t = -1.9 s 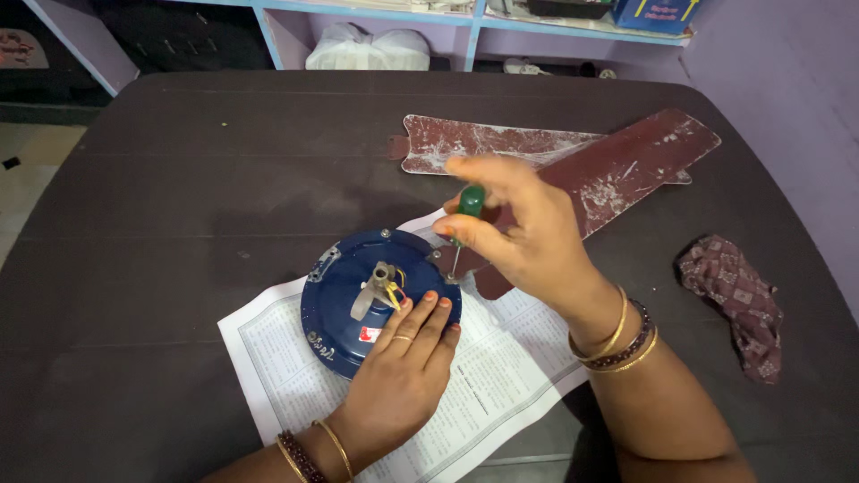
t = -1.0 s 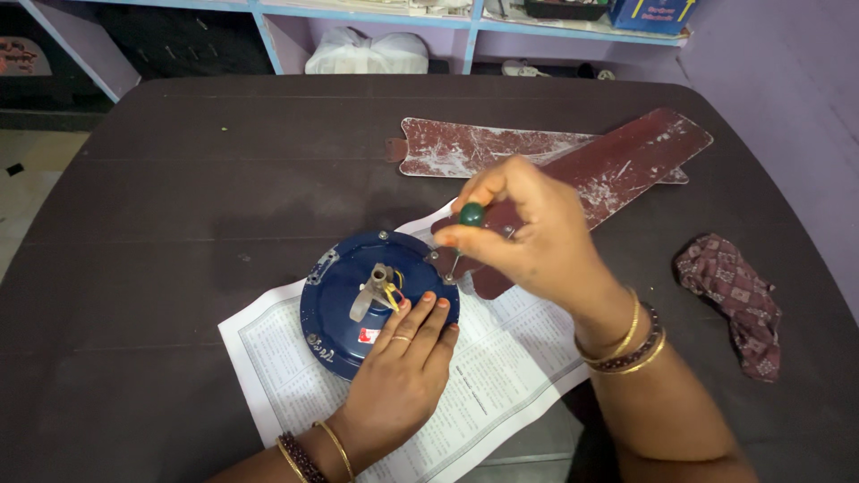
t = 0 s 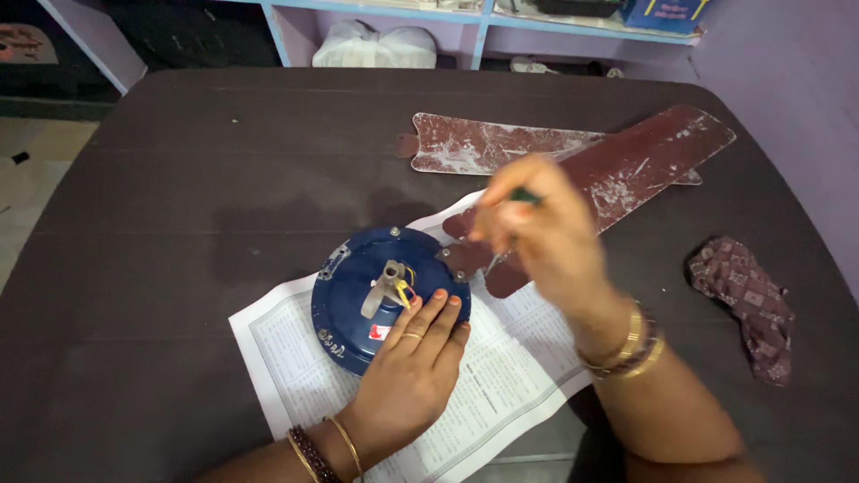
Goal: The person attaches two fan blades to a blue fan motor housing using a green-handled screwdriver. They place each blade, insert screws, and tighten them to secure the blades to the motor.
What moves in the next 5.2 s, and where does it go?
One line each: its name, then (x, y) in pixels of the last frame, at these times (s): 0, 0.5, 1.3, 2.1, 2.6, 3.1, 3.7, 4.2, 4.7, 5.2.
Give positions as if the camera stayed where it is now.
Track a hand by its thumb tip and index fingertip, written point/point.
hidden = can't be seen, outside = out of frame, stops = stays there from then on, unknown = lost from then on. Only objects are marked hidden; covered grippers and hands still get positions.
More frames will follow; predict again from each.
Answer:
green-handled screwdriver: (518, 208) (506, 218) (499, 223) (475, 224) (489, 222) (475, 246) (484, 211) (481, 243) (479, 223) (473, 222)
right hand: (512, 206)/(494, 202) (535, 215)/(536, 199) (523, 215)/(521, 202) (474, 211)/(450, 181) (455, 215)/(475, 186) (483, 248)/(442, 221) (466, 197)/(489, 176) (496, 236)/(454, 217) (473, 222)/(469, 200) (459, 202)/(448, 173)

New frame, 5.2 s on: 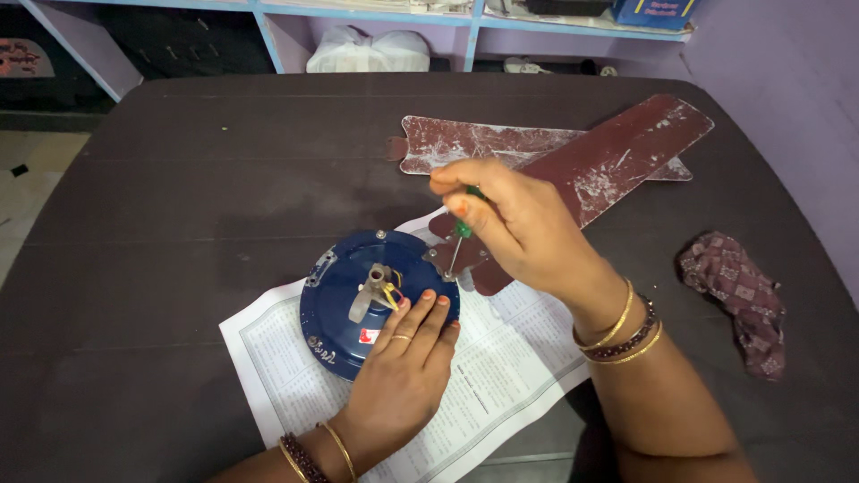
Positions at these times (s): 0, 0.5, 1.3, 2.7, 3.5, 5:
green-handled screwdriver: (466, 221) (464, 232) (476, 223) (439, 220) (459, 209) (572, 238)
left hand: (447, 360)/(452, 322) (446, 357)/(453, 318) (448, 358)/(454, 319) (443, 359)/(448, 318) (450, 353)/(448, 318) (401, 287)/(411, 285)
right hand: (452, 202)/(440, 173) (463, 236)/(451, 210) (488, 224)/(459, 185) (430, 223)/(423, 185) (458, 199)/(455, 158) (541, 258)/(552, 181)

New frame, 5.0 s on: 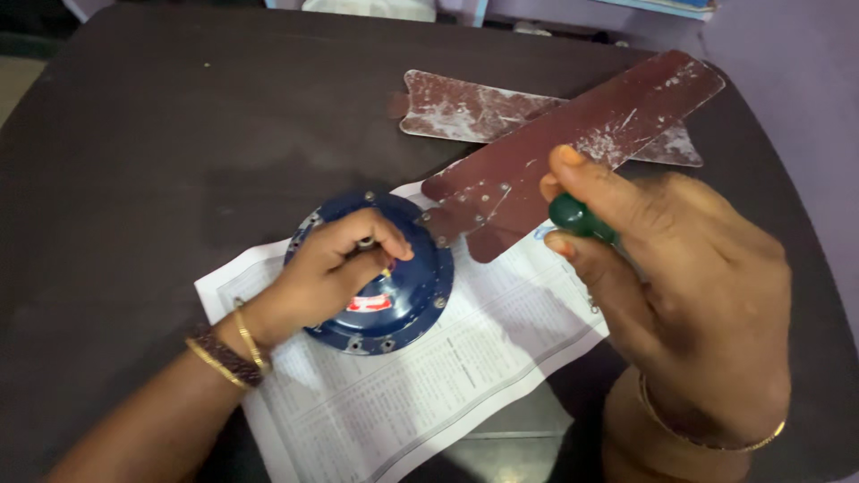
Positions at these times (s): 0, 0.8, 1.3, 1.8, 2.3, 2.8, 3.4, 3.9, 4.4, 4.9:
green-handled screwdriver: (580, 219) (533, 210) (582, 179) (648, 133) (633, 136) (635, 138) (602, 145) (595, 105) (582, 129) (640, 244)
maroon fan blade: (574, 145) (314, 103) (190, 122) (166, 122) (194, 117) (157, 142) (143, 144) (141, 138) (163, 140) (163, 140)
left hand: (387, 256)/(398, 254) (393, 268)/(368, 216) (387, 276)/(358, 207) (383, 278)/(352, 207) (373, 289)/(350, 212) (357, 269)/(371, 223) (362, 269)/(367, 215) (399, 298)/(355, 210) (390, 303)/(355, 215) (372, 309)/(331, 236)
right hand: (542, 238)/(566, 151) (502, 225)/(509, 159) (543, 195)/(564, 125) (616, 146)/(649, 85) (603, 147)/(627, 89) (607, 150)/(635, 100) (581, 153)/(598, 100) (567, 103)/(590, 71) (560, 132)/(579, 127) (627, 248)/(633, 236)

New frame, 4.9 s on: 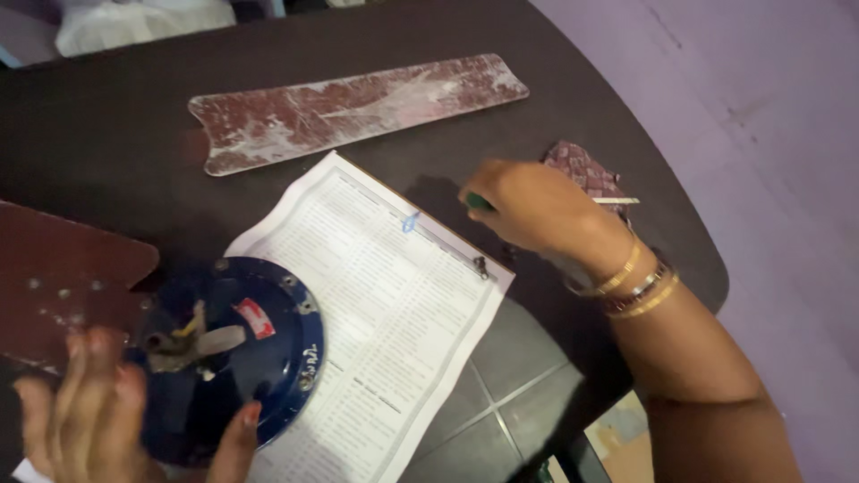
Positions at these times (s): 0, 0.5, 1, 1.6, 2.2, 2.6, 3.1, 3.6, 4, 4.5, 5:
green-handled screwdriver: (486, 203) (521, 238) (523, 233) (535, 240) (532, 245) (502, 258) (296, 236) stops
small metal screw: hidden (480, 272) (480, 272) (472, 255) hidden hidden hidden hidden hidden hidden hidden
left hand: (235, 408)/(123, 372) (427, 429)/(424, 399) (466, 348)/(468, 331) (466, 282)/(479, 255) (395, 369)/(401, 316) (182, 307)/(183, 293) (193, 331)/(215, 312) (187, 321)/(209, 300) (200, 319)/(217, 293) (206, 318)/(212, 291) (211, 321)/(220, 296)
right hand: (476, 211)/(477, 196) (510, 253)/(517, 237) (517, 252)/(517, 233) (524, 251)/(513, 229) (512, 253)/(506, 231) (478, 269)/(473, 257) (281, 264)/(277, 260) (277, 272)/(271, 272) (281, 268)/(270, 269) (285, 272)/(274, 267) (278, 271)/(270, 268)

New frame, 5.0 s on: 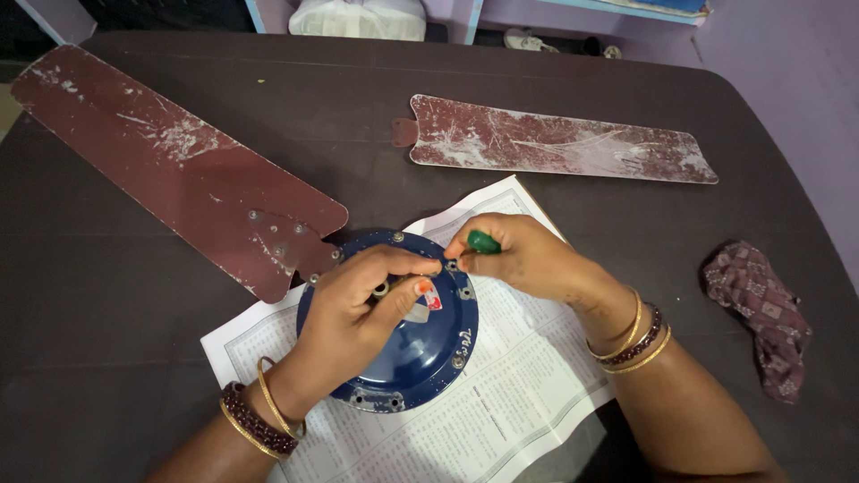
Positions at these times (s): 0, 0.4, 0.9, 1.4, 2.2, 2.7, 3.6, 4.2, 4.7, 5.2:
green-handled screwdriver: (483, 243) (519, 221) (581, 173) (506, 175) (742, 73) (727, 173) (575, 178) (568, 182) stops
maroon fan blade: (554, 144) (554, 144) (554, 144) (555, 144) (652, 81) (685, 241) (635, 227) (629, 228) (635, 233) (634, 234)
left hand: (420, 286)/(433, 269) (417, 285)/(431, 268) (417, 282)/(434, 265) (422, 281)/(440, 266) (417, 283)/(436, 270) (423, 292)/(438, 280) (420, 297)/(433, 279) (438, 241)/(447, 233) (463, 266)/(467, 262) (455, 269)/(463, 264)
right hand: (460, 264)/(452, 258) (490, 242)/(484, 232) (546, 180)/(548, 176) (515, 184)/(504, 156) (697, 66)/(714, 47) (680, 190)/(670, 177) (550, 205)/(553, 208) (547, 208)/(549, 208) stops

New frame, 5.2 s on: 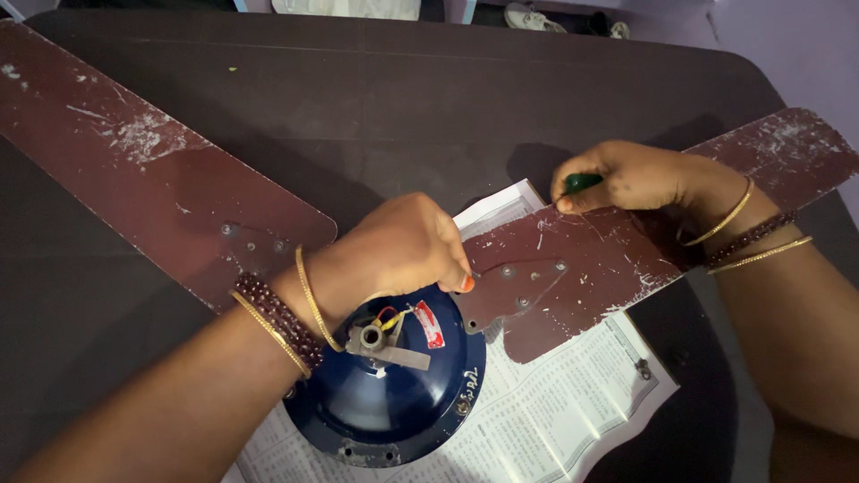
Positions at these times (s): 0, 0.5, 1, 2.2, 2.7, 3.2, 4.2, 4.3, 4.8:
green-handled screwdriver: (582, 182) (582, 185) (581, 187) (575, 194) (572, 196) (565, 194) outside (815, 288) (780, 423)
maroon fan blade: (651, 235) (651, 237) (649, 238) (638, 241) (632, 242) (618, 242) (630, 243) stops
left hand: (454, 285)/(464, 277) (458, 291)/(466, 281) (458, 291)/(461, 282) (437, 287)/(453, 277) (444, 291)/(439, 283) (446, 286)/(438, 279) (444, 282)/(433, 283) (448, 282)/(438, 278) (442, 274)/(426, 282)
right hand: (556, 213)/(557, 213) (556, 214)/(558, 215) (554, 216)/(557, 217) (556, 221)/(551, 224) (548, 221)/(547, 226) (543, 218)/(543, 220) (722, 345)/(736, 323) (771, 398)/(786, 373) outside

